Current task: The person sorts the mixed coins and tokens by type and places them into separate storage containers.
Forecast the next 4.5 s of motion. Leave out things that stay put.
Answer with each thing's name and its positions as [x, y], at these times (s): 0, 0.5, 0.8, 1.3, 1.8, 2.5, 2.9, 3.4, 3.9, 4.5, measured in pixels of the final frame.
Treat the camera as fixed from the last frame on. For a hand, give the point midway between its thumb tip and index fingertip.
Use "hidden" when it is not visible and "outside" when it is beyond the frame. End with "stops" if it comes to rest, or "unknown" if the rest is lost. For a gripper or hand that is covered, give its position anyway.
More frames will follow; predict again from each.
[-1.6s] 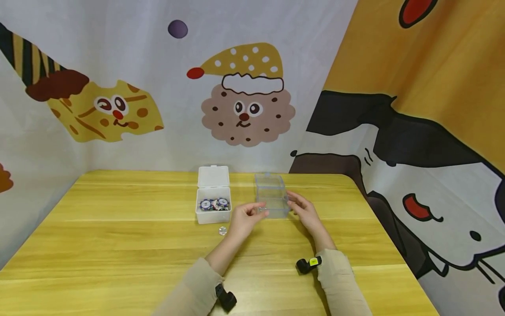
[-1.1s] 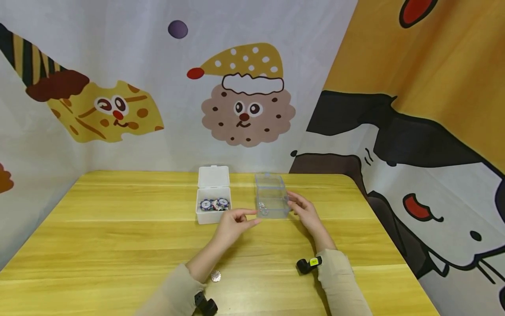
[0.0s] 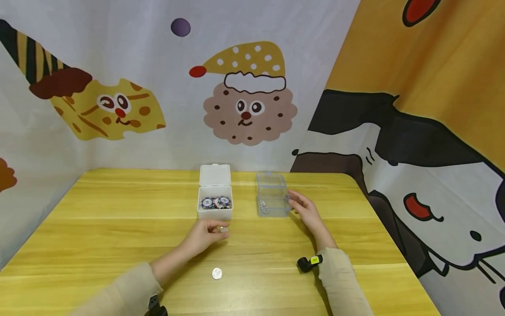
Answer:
silver coin: [224, 229] [224, 229] [225, 229] [225, 229] [224, 230] [224, 229] [224, 230] [228, 225] [240, 224] [253, 217]
left hand: [230, 232] [226, 232] [227, 232] [227, 230] [225, 233] [222, 235] [222, 234] [227, 230] [239, 227] [252, 218]

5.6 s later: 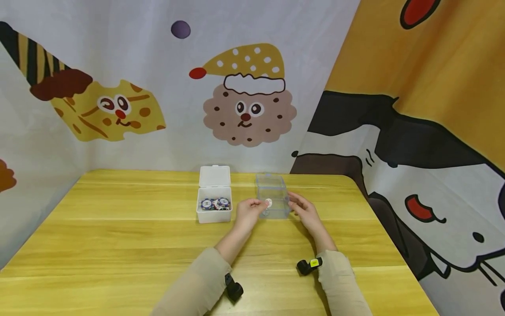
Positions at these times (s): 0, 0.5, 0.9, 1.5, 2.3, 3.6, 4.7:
silver coin: [268, 203] [269, 198] [268, 195] [266, 193] hidden hidden hidden
left hand: [269, 204] [270, 199] [268, 197] [266, 194] [266, 194] [270, 204] [245, 235]

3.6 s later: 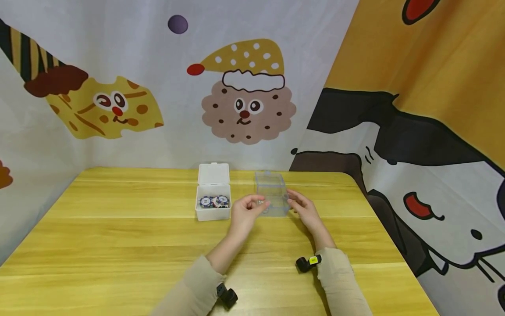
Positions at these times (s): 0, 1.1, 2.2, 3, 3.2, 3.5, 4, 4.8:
left hand: [269, 202] [244, 233] [217, 269] [217, 276] [216, 276] [215, 275] [216, 277] [219, 276]

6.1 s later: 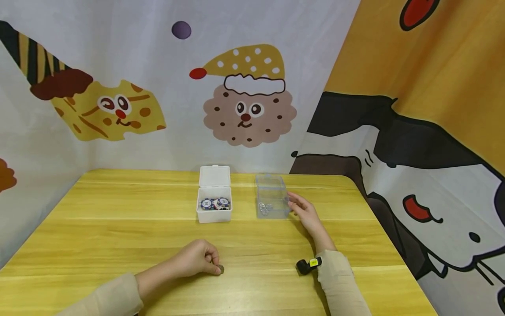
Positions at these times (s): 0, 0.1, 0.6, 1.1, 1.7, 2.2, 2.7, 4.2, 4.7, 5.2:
silver coin: [221, 269] [221, 268] [222, 263] [230, 255] [246, 237] [256, 222] [263, 209] [268, 192] [267, 193] hidden
left hand: [219, 273] [219, 273] [220, 267] [228, 260] [244, 241] [255, 225] [264, 213] [268, 195] stops

